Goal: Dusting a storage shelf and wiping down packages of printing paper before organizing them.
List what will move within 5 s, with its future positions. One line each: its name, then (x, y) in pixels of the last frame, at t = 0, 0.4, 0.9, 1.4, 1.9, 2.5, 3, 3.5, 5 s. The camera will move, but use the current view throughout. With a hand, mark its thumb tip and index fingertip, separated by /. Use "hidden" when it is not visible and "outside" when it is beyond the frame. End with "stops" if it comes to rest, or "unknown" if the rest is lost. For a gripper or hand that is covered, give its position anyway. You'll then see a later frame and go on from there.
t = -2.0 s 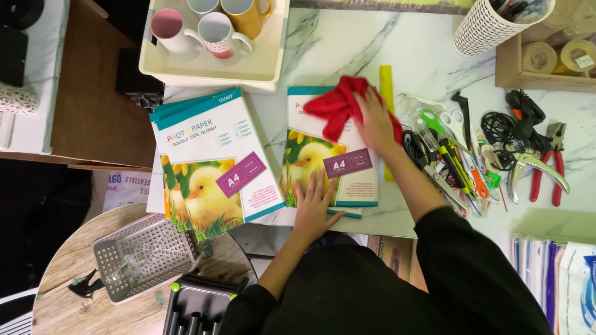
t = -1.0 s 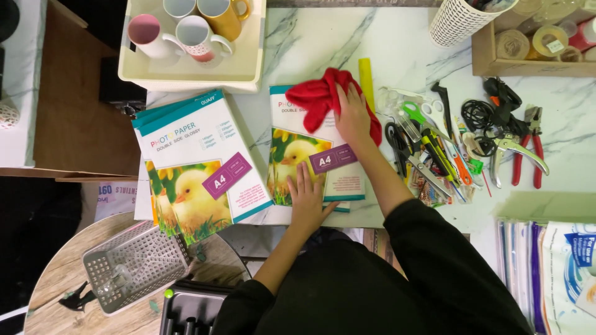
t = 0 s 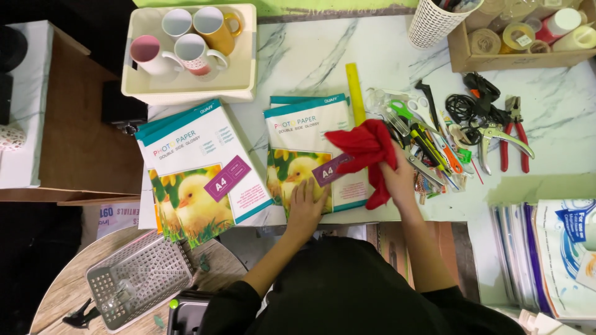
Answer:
red cloth: (367, 152) (440, 135) (320, 185) (322, 95) (316, 185) (350, 133) (321, 159) (319, 170) (302, 106)
A4 photo paper pack with chick picture: (315, 156) (318, 123) (323, 142) (319, 156) (326, 146) (316, 152) (259, 135) (237, 158) (219, 158)
A4 photo paper pack with chick picture: (307, 100) (307, 100) (307, 100) (307, 100) (307, 100) (307, 100) (307, 100) (307, 100) (328, 151)
left hand: (319, 204)/(326, 184) (314, 189)/(307, 163) (307, 189)/(312, 179) (297, 188)/(304, 179) (286, 187)/(301, 175) (315, 192)/(314, 186) (236, 216)/(231, 190) (236, 208)/(246, 182) (319, 205)/(305, 188)
right hand: (382, 164)/(388, 140) (447, 149)/(469, 128) (346, 200)/(332, 171) (327, 108)/(328, 81) (333, 201)/(320, 174) (356, 144)/(367, 121) (340, 170)/(338, 144) (335, 176)/(330, 153) (306, 114)/(302, 87)

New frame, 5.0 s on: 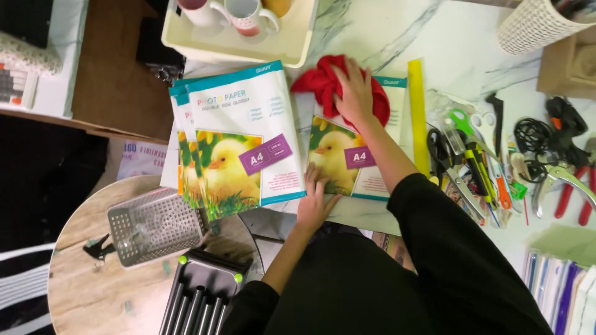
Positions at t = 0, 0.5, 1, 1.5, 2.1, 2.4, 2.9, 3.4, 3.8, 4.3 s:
red cloth: (331, 87) (339, 160) (360, 65) (366, 157) (395, 176) (405, 161) (347, 163) (325, 128) (355, 145) (385, 107)
A4 photo paper pack with chick picture: (358, 140) (349, 118) (351, 121) (352, 122) (346, 138) (347, 126) (359, 143) (360, 145) (359, 145) (321, 141)
left hand: (341, 195)/(327, 177) (334, 188)/(316, 163) (341, 182)/(330, 154) (364, 191)/(335, 158) (369, 201)/(355, 158) (366, 188)/(357, 149) (318, 174)/(336, 162) (312, 173)/(327, 161) (324, 172)/(336, 161) (303, 185)/(304, 168)
right hand: (334, 95)/(334, 65) (342, 176)/(336, 146) (367, 73)/(378, 43) (372, 178)/(374, 148) (405, 186)/(409, 166) (418, 181)/(417, 162) (369, 183)/(360, 153) (332, 141)/(324, 111) (378, 168)/(373, 138) (394, 133)/(413, 94)

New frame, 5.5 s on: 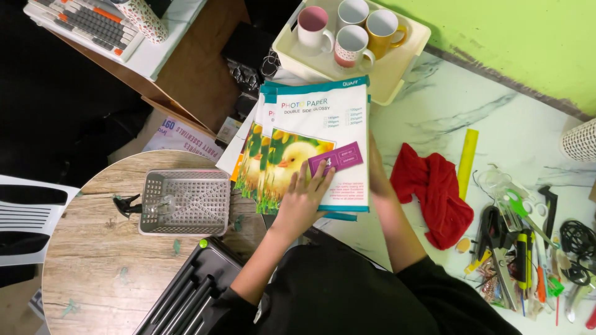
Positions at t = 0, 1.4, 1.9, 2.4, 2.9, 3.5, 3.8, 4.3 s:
A4 photo paper pack with chick picture: (319, 147) (317, 140) (321, 141) (324, 138) (324, 143) (333, 148) (340, 134) (317, 124)
left hand: (327, 212)/(332, 169) (276, 135)/(267, 129) (281, 143)/(273, 138) (281, 136)/(275, 132) (291, 146)/(277, 141) (294, 141)/(288, 133) (299, 134)/(298, 121) (262, 140)/(264, 123)
right hand: (371, 136)/(359, 141) (349, 151)/(362, 135) (361, 142)/(367, 130) (359, 143)/(366, 134) (364, 145)/(369, 134) (379, 149)/(375, 146) (397, 145)/(396, 137) (382, 137)/(381, 119)

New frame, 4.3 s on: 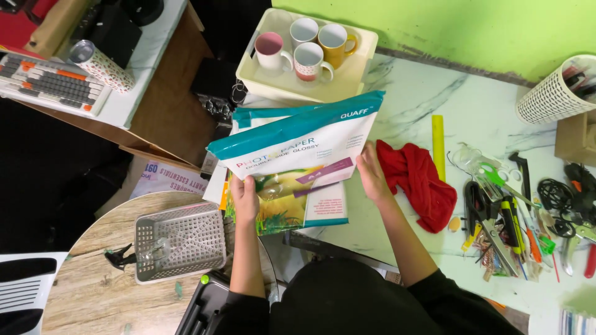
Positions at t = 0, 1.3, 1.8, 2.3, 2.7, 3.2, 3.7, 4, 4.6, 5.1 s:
A4 photo paper pack with chick picture: (298, 154) (471, 285) outside outside outside outside outside outside outside outside
left hand: (249, 177)/(249, 162) (424, 281)/(430, 275) outside outside outside unknown
right hand: (359, 155)/(356, 138) outside outside outside outside unknown

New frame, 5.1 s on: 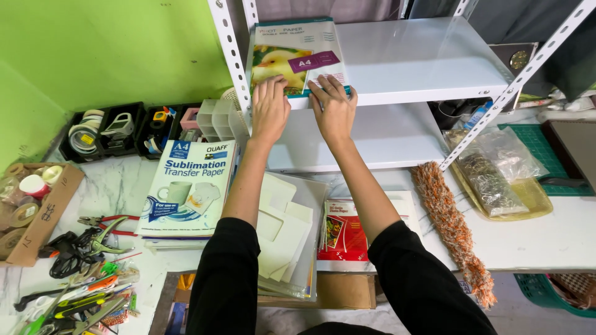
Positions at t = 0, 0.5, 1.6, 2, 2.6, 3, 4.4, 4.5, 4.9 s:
left hand: (285, 98)/(285, 83) (285, 97)/(284, 80) (284, 96)/(284, 78) (276, 143)/(260, 111) outside outside outside outside outside
right hand: (312, 94)/(310, 82) (312, 95)/(309, 82) (309, 93)/(307, 80) (282, 149)/(277, 121) outside/(121, 322) outside outside outside outside

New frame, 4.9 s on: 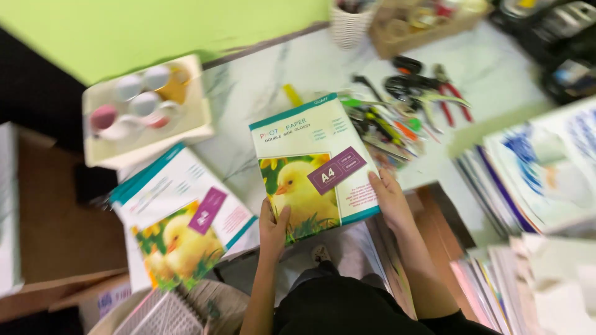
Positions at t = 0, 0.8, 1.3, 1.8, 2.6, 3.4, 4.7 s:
A4 photo paper pack with chick picture: (315, 167) outside outside outside outside outside outside
left hand: (287, 207)/(282, 194) outside outside outside outside outside outside
right hand: (371, 174)/(362, 175) outside outside outside outside outside outside

